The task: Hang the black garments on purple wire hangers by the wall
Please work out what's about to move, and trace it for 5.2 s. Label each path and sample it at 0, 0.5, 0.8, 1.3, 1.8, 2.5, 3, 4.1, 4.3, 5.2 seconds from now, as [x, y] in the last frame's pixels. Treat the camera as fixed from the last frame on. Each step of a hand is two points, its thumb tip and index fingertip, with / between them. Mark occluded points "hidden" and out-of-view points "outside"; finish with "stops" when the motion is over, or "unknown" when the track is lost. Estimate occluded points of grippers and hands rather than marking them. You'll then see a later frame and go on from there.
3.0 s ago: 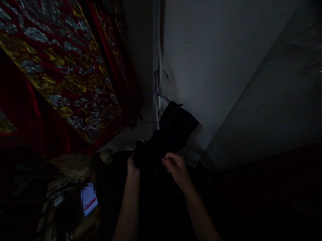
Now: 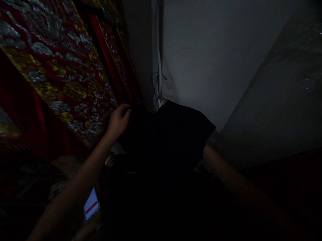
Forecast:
black garment: [164, 151] [166, 140] [147, 168] [146, 180] [161, 154] [153, 147] [149, 154] [157, 147] [162, 150] [154, 150]
purple wire hanger: [157, 108] [142, 96] [134, 127] [132, 140] [175, 106] [160, 108] stops
left hand: [130, 110]/[133, 107] [130, 104]/[130, 103] [139, 119]/[143, 122] [157, 136]/[164, 132] [130, 139]/[144, 139] [147, 167]/[143, 163] [125, 163]/[119, 160] [167, 171]/[169, 170] [161, 138]/[162, 128] [121, 148]/[120, 149]

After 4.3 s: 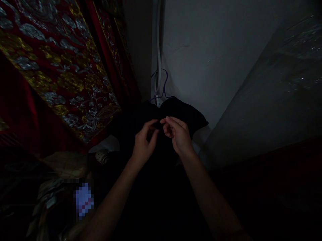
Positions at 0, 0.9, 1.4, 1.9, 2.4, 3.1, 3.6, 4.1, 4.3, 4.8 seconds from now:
black garment: [160, 146] [151, 147] [155, 182] [161, 166] [156, 170] [166, 149] [169, 153] [166, 148] [169, 147] [152, 183]
purple wire hanger: [161, 104] [161, 104] [161, 104] [161, 104] [161, 104] [165, 104] [161, 107] [163, 105] [167, 101] [147, 133]
left hand: [159, 134]/[161, 124] [118, 144]/[118, 146] [159, 150]/[160, 150] [148, 170]/[148, 170] [131, 148]/[128, 149] [140, 112]/[147, 110] [141, 107]/[141, 108] [127, 113]/[129, 113] [130, 106]/[132, 103] [157, 137]/[160, 136]
right hand: [166, 118]/[161, 124] [157, 153]/[155, 162] [153, 160]/[150, 158] [169, 125]/[166, 118] [181, 126]/[183, 128] [209, 112]/[210, 104] unknown

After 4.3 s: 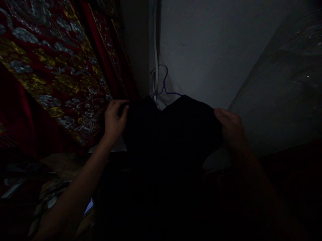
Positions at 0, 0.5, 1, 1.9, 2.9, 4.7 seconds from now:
black garment: [166, 147] [146, 185] [143, 169] [156, 136] [154, 144] [149, 153]
purple wire hanger: [165, 101] [143, 134] [126, 130] [151, 92] [154, 109] [154, 109]
left hand: [127, 106]/[129, 104] [152, 137]/[156, 137] [124, 122]/[119, 132] [147, 144]/[150, 128] [150, 169]/[148, 161] [120, 146]/[121, 143]
right hand: [212, 109]/[209, 115] [169, 192]/[167, 188] [182, 129]/[179, 139] [207, 95]/[204, 94] [151, 161]/[154, 170] [157, 153]/[157, 159]

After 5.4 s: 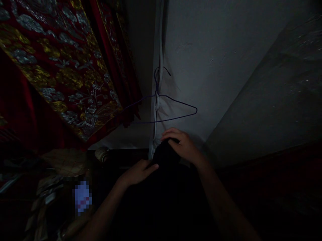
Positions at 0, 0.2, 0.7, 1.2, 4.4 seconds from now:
black garment: [161, 177] [159, 166] [161, 164] [160, 163] [156, 147]
purple wire hanger: [158, 108] [158, 108] [158, 108] [158, 108] [180, 101]
left hand: [158, 165]/[162, 162] [149, 157]/[152, 152] [141, 160]/[144, 147] [123, 134]/[125, 135] [109, 122]/[124, 124]
right hand: [168, 140]/[160, 142] [169, 121]/[166, 114] [177, 120]/[175, 122] [187, 124]/[187, 128] [183, 127]/[195, 107]

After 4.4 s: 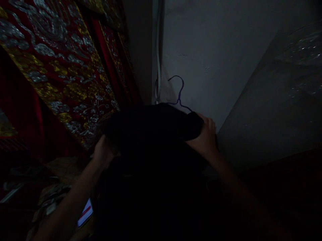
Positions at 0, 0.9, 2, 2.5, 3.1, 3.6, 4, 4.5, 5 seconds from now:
black garment: [156, 154] [146, 152] [157, 151] [160, 144] [160, 153] [149, 153] [151, 159] [152, 191] [172, 172]
purple wire hanger: [178, 108] [163, 110] stops
left hand: [110, 129]/[125, 131] [140, 169]/[137, 163] [162, 172]/[164, 173] [163, 152]/[165, 148] [150, 110]/[149, 111] unknown
right hand: [183, 133]/[193, 113] [155, 152]/[157, 167] [168, 143]/[166, 149] [169, 124]/[166, 131] [167, 139]/[164, 145] [163, 160]/[160, 167] [174, 157]/[172, 164] [151, 164]/[149, 155] [177, 126]/[174, 124]

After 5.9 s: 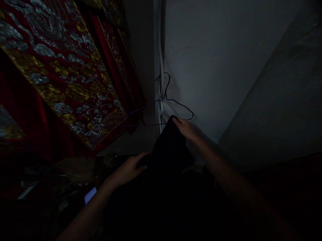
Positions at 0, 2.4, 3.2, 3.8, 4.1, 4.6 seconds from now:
black garment: [166, 167] [167, 154] [156, 187] [155, 159] [160, 145] [164, 144]
purple wire hanger: [163, 111] [163, 111] [141, 134] [140, 110] [162, 100] [160, 109]
left hand: [148, 168]/[153, 155] [137, 113]/[134, 112] [148, 140]/[153, 141] [127, 115]/[126, 108] [151, 149]/[154, 139] [156, 169]/[150, 158]

